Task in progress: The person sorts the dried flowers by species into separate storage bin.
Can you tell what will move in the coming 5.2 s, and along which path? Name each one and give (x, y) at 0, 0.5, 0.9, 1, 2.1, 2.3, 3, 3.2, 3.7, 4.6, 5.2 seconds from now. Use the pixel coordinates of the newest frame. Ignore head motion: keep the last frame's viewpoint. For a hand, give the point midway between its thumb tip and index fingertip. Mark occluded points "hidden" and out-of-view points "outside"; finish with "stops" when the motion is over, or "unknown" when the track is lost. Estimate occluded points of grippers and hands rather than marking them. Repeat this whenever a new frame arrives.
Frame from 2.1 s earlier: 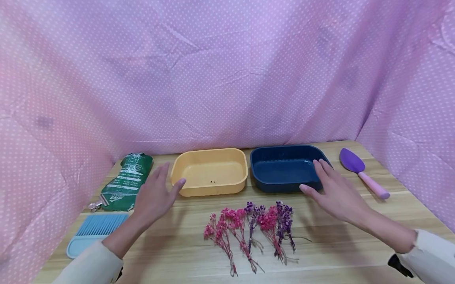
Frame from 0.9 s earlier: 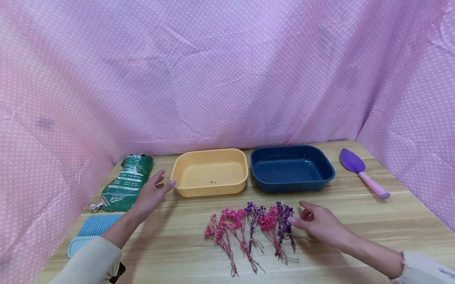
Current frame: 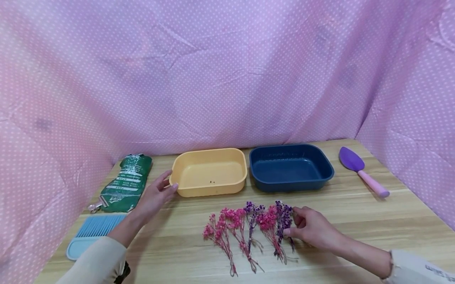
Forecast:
small purple dried flower sprig: (287, 226) (287, 225) (289, 220) (291, 219) (291, 223) (294, 223) (296, 222) (296, 219) (281, 201) (273, 192) (247, 173)
purple dried flower sprig: (282, 219) (282, 219) (280, 218) (281, 218) (282, 222) (286, 222) (287, 223) (286, 220) (271, 199) (251, 206) (251, 206)
right hand: (286, 226) (286, 235) (291, 230) (293, 225) (294, 232) (300, 231) (300, 227) (302, 221) (289, 208) (279, 198) (251, 178)

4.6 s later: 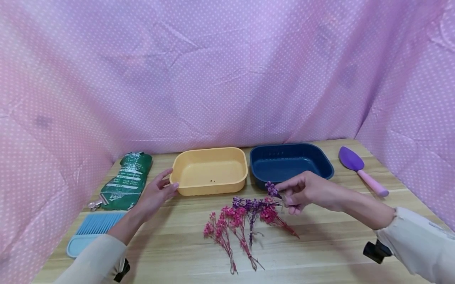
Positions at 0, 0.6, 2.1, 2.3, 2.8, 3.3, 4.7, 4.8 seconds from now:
small purple dried flower sprig: (274, 191) (248, 172) (223, 164) (221, 175) stops
right hand: (279, 197) (251, 177) (223, 167) (224, 167) (226, 163) (243, 168) (262, 203) (262, 206)

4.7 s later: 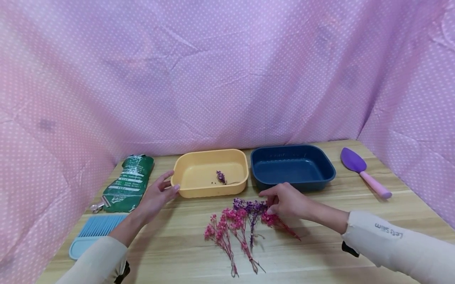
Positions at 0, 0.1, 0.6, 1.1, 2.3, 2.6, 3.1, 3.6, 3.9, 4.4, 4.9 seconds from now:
purple dried flower sprig: (252, 207) (252, 207) (253, 202) (248, 194) (228, 159) (225, 156) (220, 154) (221, 159) (221, 169) stops
right hand: (262, 205) (263, 208) (267, 205) (262, 201) (236, 173) (231, 169) (225, 167) (227, 171) (227, 169) (231, 169) (248, 190)

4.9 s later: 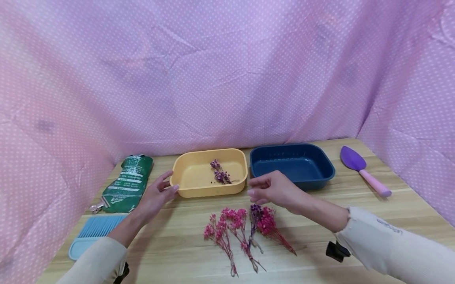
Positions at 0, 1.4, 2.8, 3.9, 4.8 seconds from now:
purple dried flower sprig: (255, 216) (251, 213) (238, 196) (227, 159) (220, 155)
dense pink dried flower sprig: (268, 224) (264, 213) hidden (256, 212) (256, 212)
right hand: (247, 189) (244, 235) (246, 213) (229, 172) (222, 166)

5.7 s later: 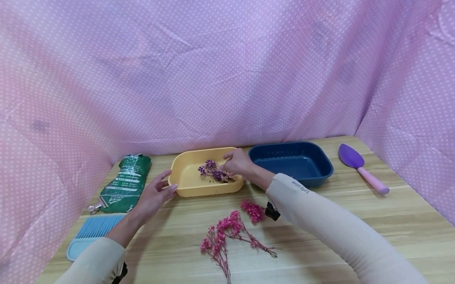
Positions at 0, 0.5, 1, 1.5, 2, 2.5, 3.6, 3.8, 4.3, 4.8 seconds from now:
pink dried flower sprig: (214, 248) (214, 248) (214, 248) (214, 248) (214, 248) (214, 248) (214, 248) (214, 248) (215, 247) (219, 236)
left hand: (170, 179) (170, 178) (170, 179) (170, 179) (161, 177) (164, 188) (178, 217) (180, 226) (201, 256) (216, 250)
right hand: (219, 164) (233, 163) (261, 169) (293, 160) (318, 158) (325, 159) (325, 167) stops

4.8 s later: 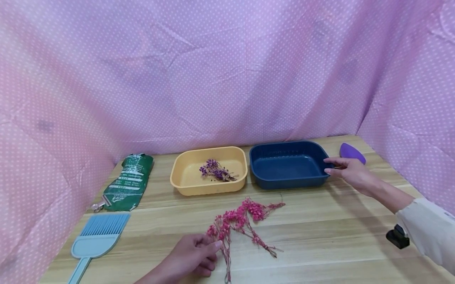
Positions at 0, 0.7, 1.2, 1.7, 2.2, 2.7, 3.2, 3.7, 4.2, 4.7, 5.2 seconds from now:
pink dried flower sprig: (220, 234) (220, 231) (217, 229) (211, 213) (224, 199) (239, 180) (256, 168) (262, 157) (270, 165) (271, 168) (271, 168)
pink dried flower sprig: (238, 221) (244, 220) (240, 220) (234, 214) (227, 226) stops
left hand: (218, 248) (215, 247) (207, 246) (202, 229) (217, 214) (236, 193) (253, 179) (263, 165) (264, 165) (261, 165) (235, 183)

